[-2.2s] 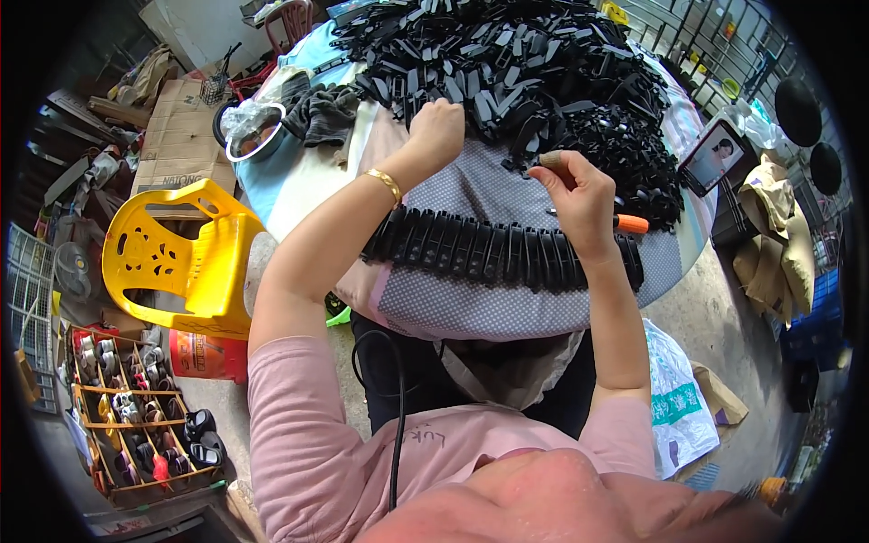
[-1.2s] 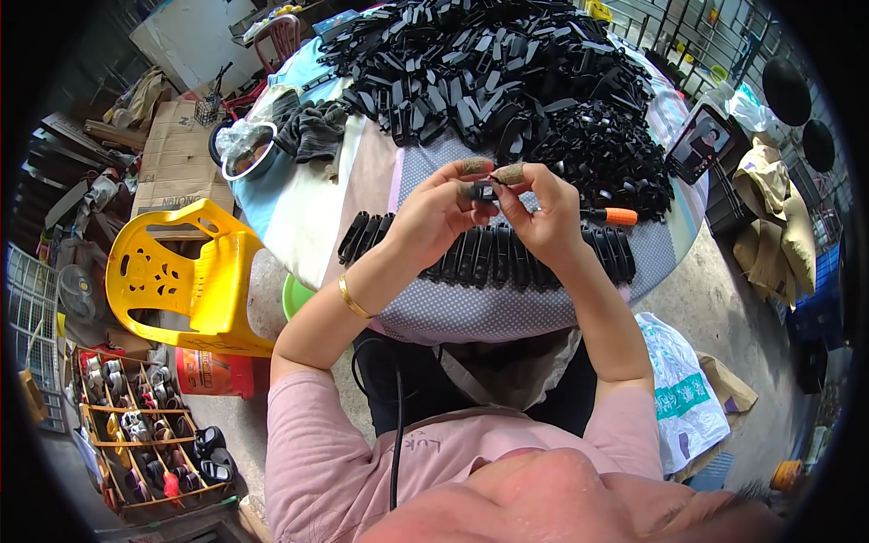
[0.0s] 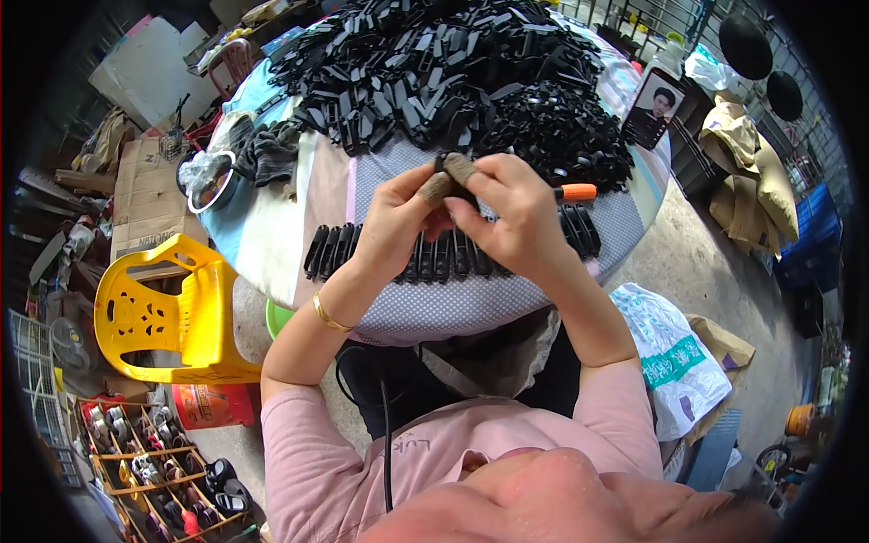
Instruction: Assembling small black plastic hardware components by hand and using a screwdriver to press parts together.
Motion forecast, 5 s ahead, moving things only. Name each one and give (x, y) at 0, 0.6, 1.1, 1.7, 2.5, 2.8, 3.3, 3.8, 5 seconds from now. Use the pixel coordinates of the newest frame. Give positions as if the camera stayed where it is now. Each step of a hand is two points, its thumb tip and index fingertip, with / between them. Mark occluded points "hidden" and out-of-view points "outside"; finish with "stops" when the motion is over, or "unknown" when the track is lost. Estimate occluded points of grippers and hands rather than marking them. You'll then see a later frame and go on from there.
orange-handled screwdriver: (557, 193) (558, 190) (581, 181) (611, 170) (616, 170) (605, 174) (587, 168) (574, 169) (543, 163)
long black plastic piece: (444, 193) (600, 224) (600, 227) (600, 227) hidden hidden hidden hidden hidden
left hand: (438, 173)/(457, 167) (556, 197)/(542, 188) (595, 161)/(590, 143) (648, 132)/(635, 146) (639, 150)/(625, 165) (633, 149)/(624, 161) (608, 132)/(606, 153) (594, 132)/(594, 153) (561, 121)/(565, 141)
right hand: (456, 203)/(459, 173) (594, 222)/(603, 218) (611, 173)/(619, 128) (602, 145)/(593, 148) (605, 158)/(598, 152) (592, 158)/(584, 159) (572, 150)/(567, 164) (559, 153)/(554, 163) (527, 142)/(525, 162)

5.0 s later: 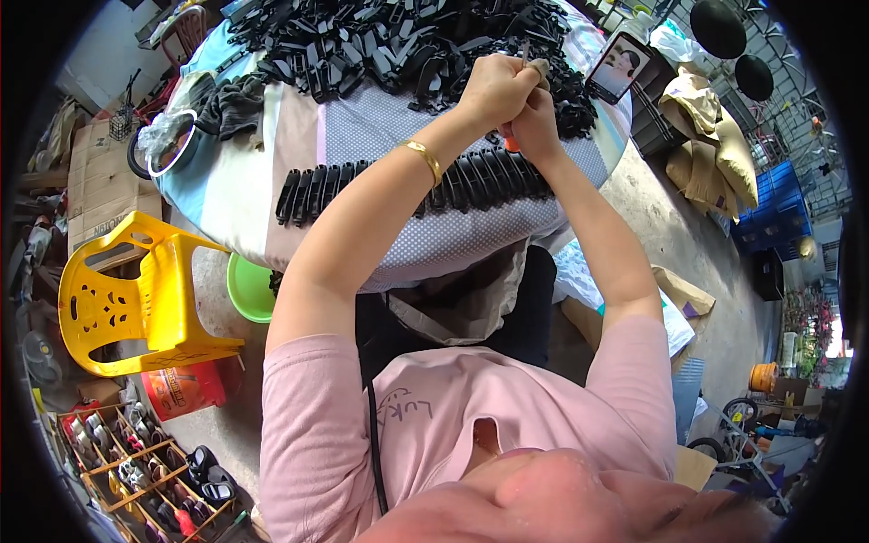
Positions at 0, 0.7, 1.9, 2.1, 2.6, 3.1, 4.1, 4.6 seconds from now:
orange-handled screwdriver: (517, 106) (497, 111) (460, 114) (453, 116) (440, 107) (422, 106) (381, 116) (364, 118)
left hand: (536, 68)/(537, 87) (519, 76)/(518, 93) (476, 76)/(480, 90) (469, 77)/(474, 92) (449, 75)/(457, 89) (438, 71)/(441, 88) (390, 78)/(402, 92) (369, 80)/(385, 90)
right hand: (502, 86)/(499, 104) (485, 93)/(477, 112) (447, 91)/(444, 114) (435, 98)/(434, 121) (418, 96)/(418, 122) (399, 98)/(402, 123) (360, 104)/(362, 128) (345, 106)/(350, 129)

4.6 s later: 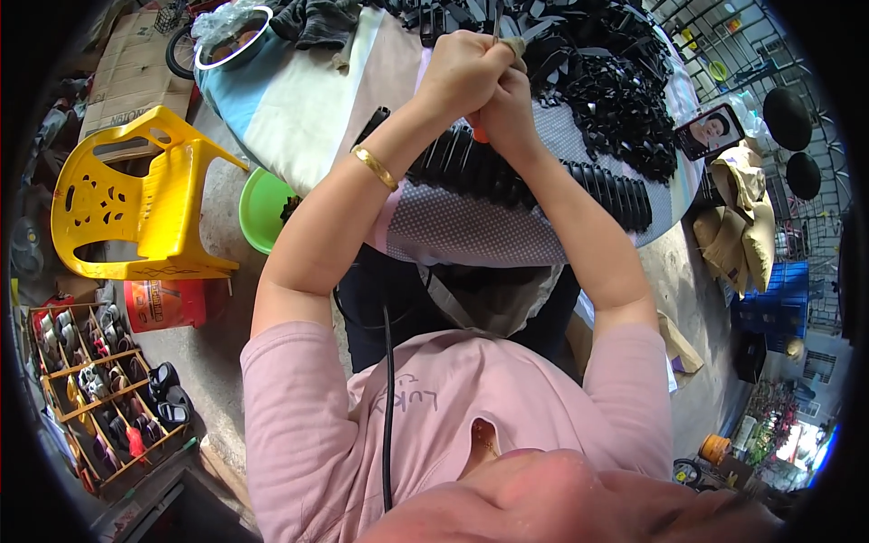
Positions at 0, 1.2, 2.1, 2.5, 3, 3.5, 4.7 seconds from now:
orange-handled screwdriver: (487, 87) (454, 77) (436, 65) (421, 62) (397, 51) (389, 37) (461, 79)
first bunch of assembled black plastic pieces: (432, 153) (432, 153) (432, 153) (432, 153) (432, 153) (432, 153) (516, 286)
left hand: (510, 52)/(517, 68) (475, 35)/(477, 53) (450, 29)/(455, 44) (431, 23)/(439, 43) (406, 13)/(418, 31) (370, 13)/(386, 9) (499, 309)/(531, 300)
right hand: (473, 67)/(468, 92) (433, 57)/(429, 82) (412, 54)/(413, 80) (391, 49)/(394, 76) (369, 42)/(376, 72) (373, 43)/(383, 46) (517, 308)/(521, 285)

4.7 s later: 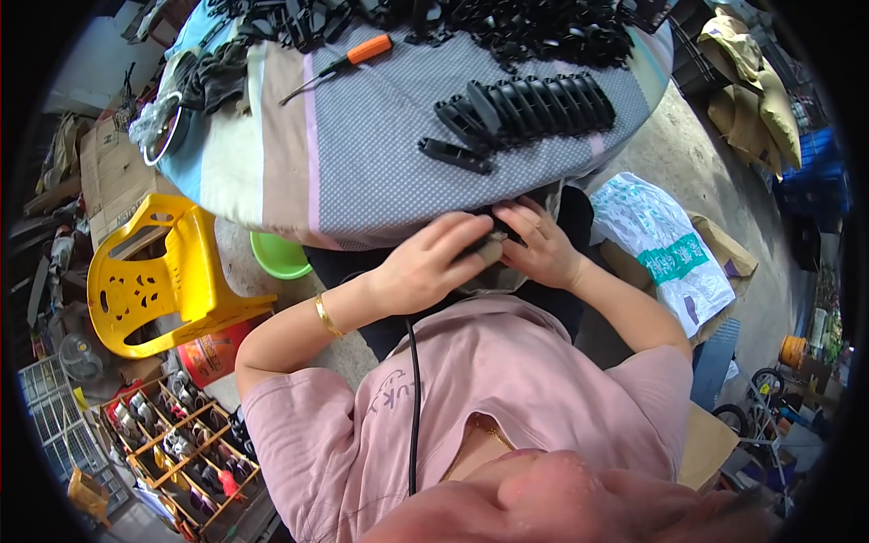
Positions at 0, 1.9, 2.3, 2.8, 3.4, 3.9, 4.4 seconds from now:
left hand: (462, 269)/(490, 249) (468, 260)/(497, 238) (476, 261)/(509, 234) (460, 242)/(491, 207) (468, 269)/(481, 244) (404, 99)/(414, 75) (344, 39)/(336, 24)

